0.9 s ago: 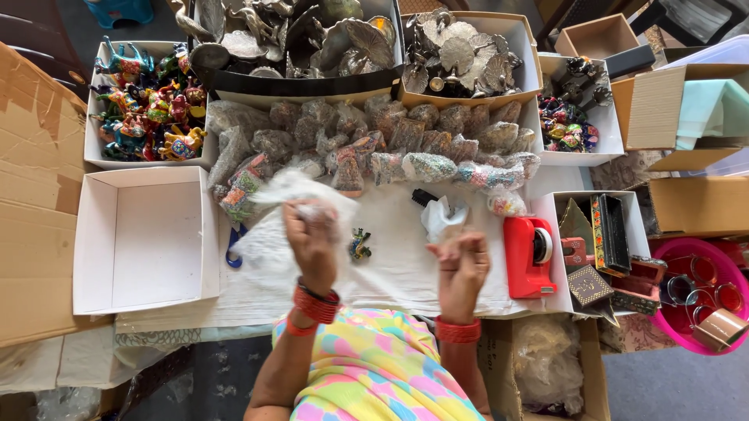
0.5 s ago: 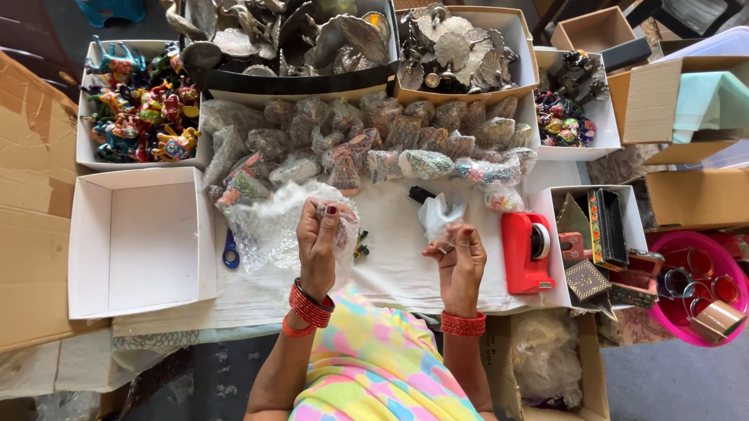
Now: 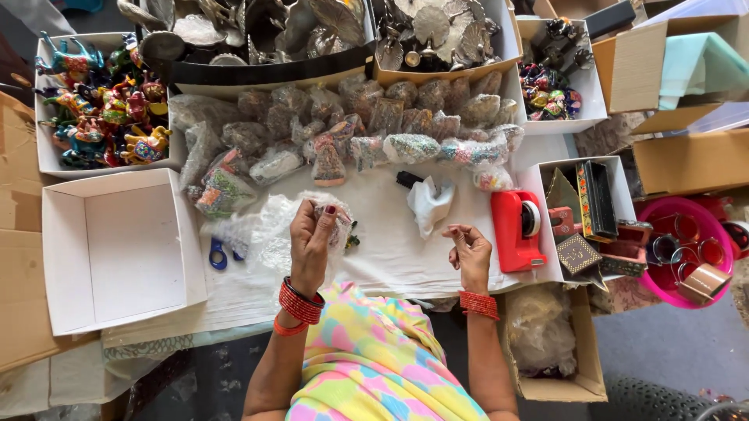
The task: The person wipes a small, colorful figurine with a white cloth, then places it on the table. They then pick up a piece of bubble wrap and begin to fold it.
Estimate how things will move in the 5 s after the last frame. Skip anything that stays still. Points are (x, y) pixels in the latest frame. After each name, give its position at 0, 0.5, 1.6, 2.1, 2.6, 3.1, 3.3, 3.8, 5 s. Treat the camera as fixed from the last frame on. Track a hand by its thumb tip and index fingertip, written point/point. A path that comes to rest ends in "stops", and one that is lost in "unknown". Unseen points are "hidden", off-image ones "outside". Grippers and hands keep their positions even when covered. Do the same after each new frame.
sheet of clear bubble wrap: (287, 234) (291, 223) (371, 248) (337, 249) (349, 200) (329, 193) (375, 233) (361, 251) (359, 275)
left hand: (328, 207)/(331, 216) (348, 210)/(349, 214) (362, 205)/(373, 209) (333, 176)/(343, 180) (310, 166)/(309, 172) (372, 222)/(365, 171) (388, 247)/(378, 206) (363, 212)/(357, 213) (362, 216)/(355, 218)
right hand: (456, 229)/(452, 229) (468, 267)/(463, 263) (457, 256)/(454, 237) (395, 248)/(372, 202) (409, 219)/(411, 194) (376, 243)/(390, 218) (377, 248)/(388, 227) (395, 226)/(401, 193) (378, 231)/(385, 218)

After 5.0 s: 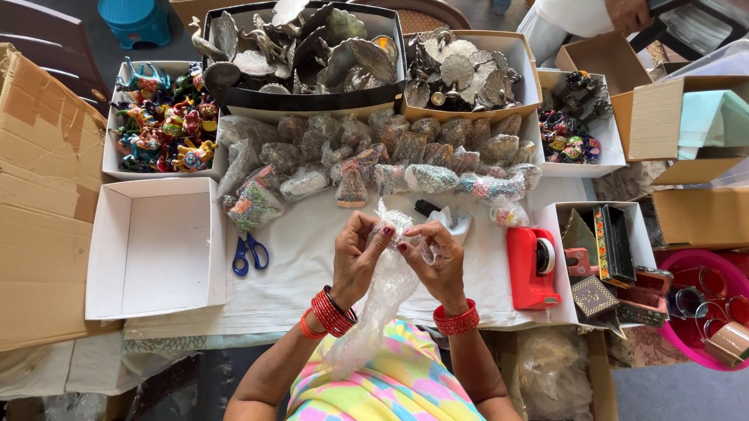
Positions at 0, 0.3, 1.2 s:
left hand: (388, 231)/(382, 233) (393, 233)/(385, 233) (405, 243)/(387, 231)

